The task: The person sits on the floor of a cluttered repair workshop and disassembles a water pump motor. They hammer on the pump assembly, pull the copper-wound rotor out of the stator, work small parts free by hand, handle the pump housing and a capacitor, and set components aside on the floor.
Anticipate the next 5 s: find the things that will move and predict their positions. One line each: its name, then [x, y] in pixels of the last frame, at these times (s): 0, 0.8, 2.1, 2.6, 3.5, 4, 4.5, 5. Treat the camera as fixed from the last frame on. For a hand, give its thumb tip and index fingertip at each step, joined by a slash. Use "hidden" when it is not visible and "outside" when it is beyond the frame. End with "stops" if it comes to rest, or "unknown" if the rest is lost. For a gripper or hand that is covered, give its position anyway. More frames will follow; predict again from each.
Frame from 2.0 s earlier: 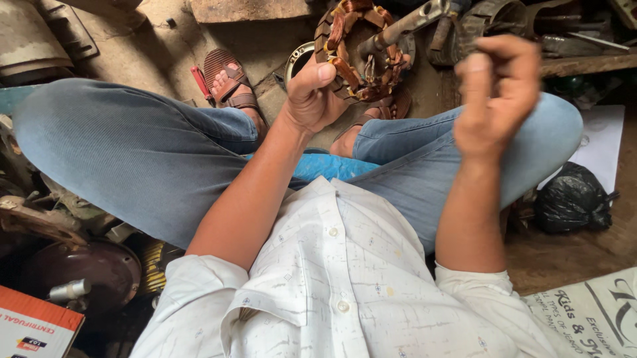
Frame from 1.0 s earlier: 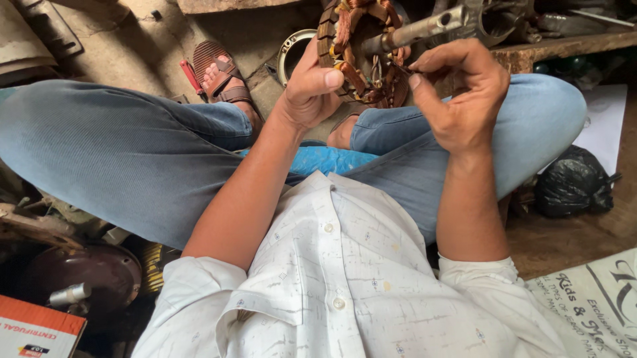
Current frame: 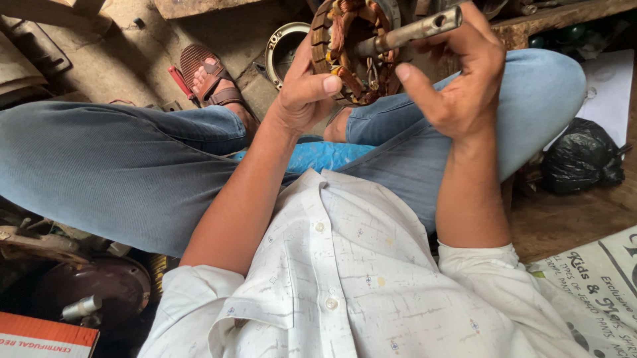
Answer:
left hand: [332, 85]/[353, 17] [324, 73]/[352, 22] [326, 72]/[376, 23] [335, 96]/outside [352, 118]/outside [342, 97]/outside [350, 92]/outside [351, 93]/outside
right hand: [409, 65]/[421, 46] [416, 49]/[417, 39] [421, 54]/[432, 48] [389, 87]/[407, 84] [372, 109]/[372, 89] [373, 70]/[389, 71] [385, 67]/[398, 75] [409, 63]/[421, 61]

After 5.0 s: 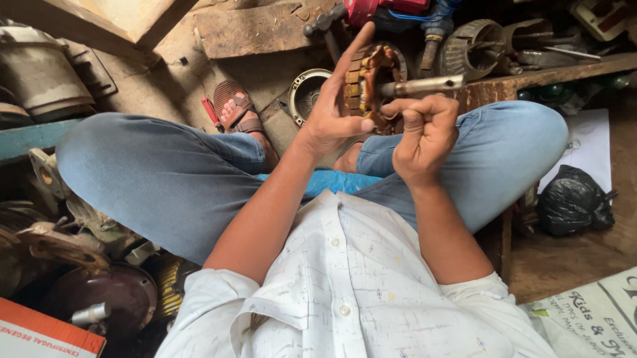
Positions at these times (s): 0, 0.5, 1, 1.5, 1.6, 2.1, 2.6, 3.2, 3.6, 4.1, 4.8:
copper-wound motor core with steel shaft: [376, 87] [361, 128] [368, 115] [370, 107] [370, 104] [351, 111] [362, 112] [362, 84] [360, 78] stops
left hand: [369, 127]/[367, 32] [316, 156]/[388, 53] [334, 153]/[372, 39] [354, 148]/[366, 35] [352, 147]/[364, 34] [314, 146]/[359, 26] [327, 146]/[368, 31] [340, 119]/[355, 24] [332, 102]/[352, 30] [366, 119]/[339, 22] [359, 118]/[336, 24]
right hand: [417, 107]/[427, 106] [450, 100]/[463, 96] [383, 198]/[394, 163] [365, 171]/[376, 139] [368, 171]/[378, 137] [346, 186]/[369, 152] [341, 159]/[365, 128] [396, 128]/[426, 122] [394, 114]/[407, 104] [384, 116]/[408, 104] [392, 117]/[403, 103]

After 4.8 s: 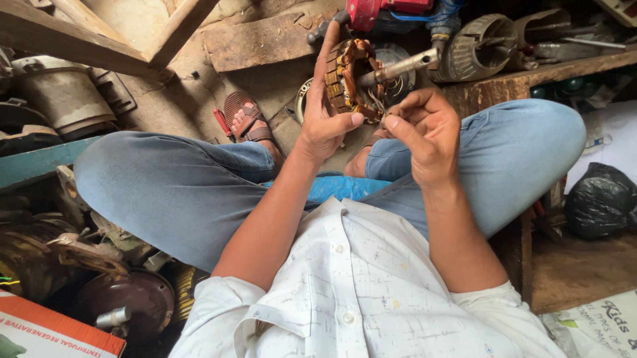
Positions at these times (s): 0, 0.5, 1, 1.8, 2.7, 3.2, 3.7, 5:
copper-wound motor core with steel shaft: [355, 82] [365, 87] [359, 85] [368, 83] [371, 91] [366, 87] [364, 83] [306, 79]
left hand: [358, 123]/[332, 30] [373, 132]/[345, 36] [367, 128]/[338, 30] [372, 121]/[354, 24] [373, 131]/[366, 35] [370, 124]/[356, 29] [368, 124]/[354, 28] [289, 99]/[297, 58]
right hand: [394, 120]/[405, 105] [387, 116]/[390, 105] [388, 113]/[379, 102] [378, 102]/[378, 90] [383, 119]/[377, 109] [384, 113]/[378, 102] [389, 111]/[381, 98] [337, 151]/[344, 138]

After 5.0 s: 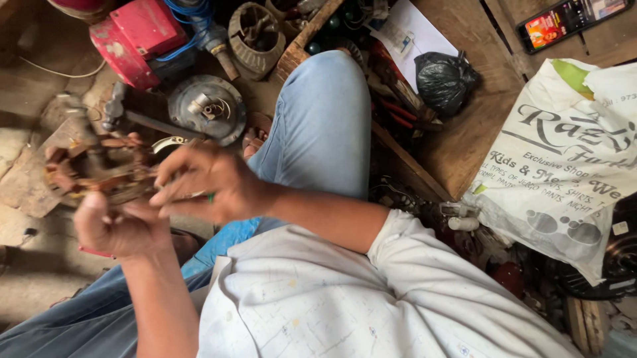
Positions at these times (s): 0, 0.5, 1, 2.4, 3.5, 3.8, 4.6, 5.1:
copper-wound motor core with steel shaft: [102, 167] [100, 188] [259, 200] [179, 146] [167, 154] [158, 156] [166, 157] [165, 156]
left hand: [95, 199]/[79, 156] [80, 211]/[87, 151] [186, 188]/[232, 149] [115, 154]/[192, 119] [95, 166]/[187, 124] [82, 173]/[179, 128] [92, 171]/[183, 128] [88, 168]/[185, 127]
right hand: [170, 212]/[162, 199] [215, 241]/[196, 228] [326, 46]/[311, 54] [210, 125]/[205, 98] [212, 126]/[204, 121] [202, 126]/[194, 119] [222, 140]/[216, 136] [207, 139]/[208, 127]

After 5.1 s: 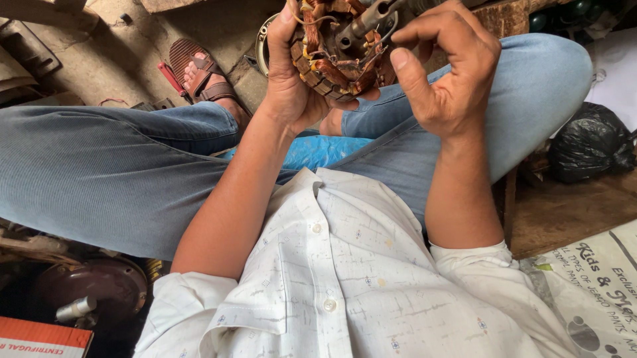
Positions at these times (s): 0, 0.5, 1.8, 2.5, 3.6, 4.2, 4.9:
copper-wound motor core with steel shaft: [340, 45] [343, 49] [342, 41] [342, 20] [339, 16] [337, 18] [344, 32]
left hand: [277, 6]/[371, 26] [279, 9]/[374, 26] [286, 14]/[359, 6] [324, 6]/outside outside outside [318, 10]/[345, 11]
right hand: [398, 57]/[407, 45] [392, 54]/[398, 47] [428, 49]/[437, 42] [357, 53]/[368, 38] [363, 32]/[371, 25] [354, 39]/[360, 30] [363, 45]/[368, 30]

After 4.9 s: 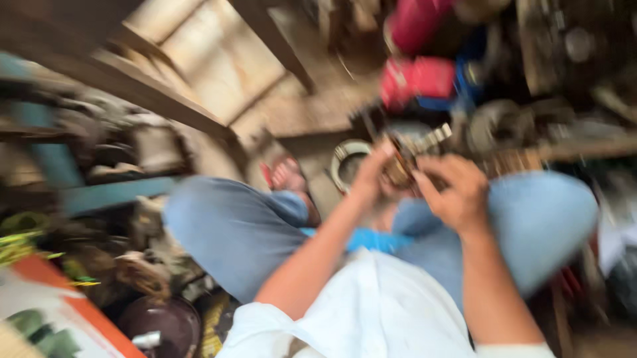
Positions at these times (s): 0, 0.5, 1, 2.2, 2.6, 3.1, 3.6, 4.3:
copper-wound motor core with steel shaft: [403, 163] [398, 164] [400, 171] [410, 174] outside hidden outside [557, 175]
left hand: [387, 149]/[405, 151] [377, 148]/[406, 155] [381, 154]/[409, 161] [366, 142]/[415, 152] [397, 136]/[429, 144] [458, 121]/[493, 134] [412, 59]/[444, 62] [492, 94]/[497, 97]
right hand: [419, 172]/[423, 163] [423, 181]/[429, 171] [427, 178]/[428, 172] [430, 183]/[438, 171] unknown

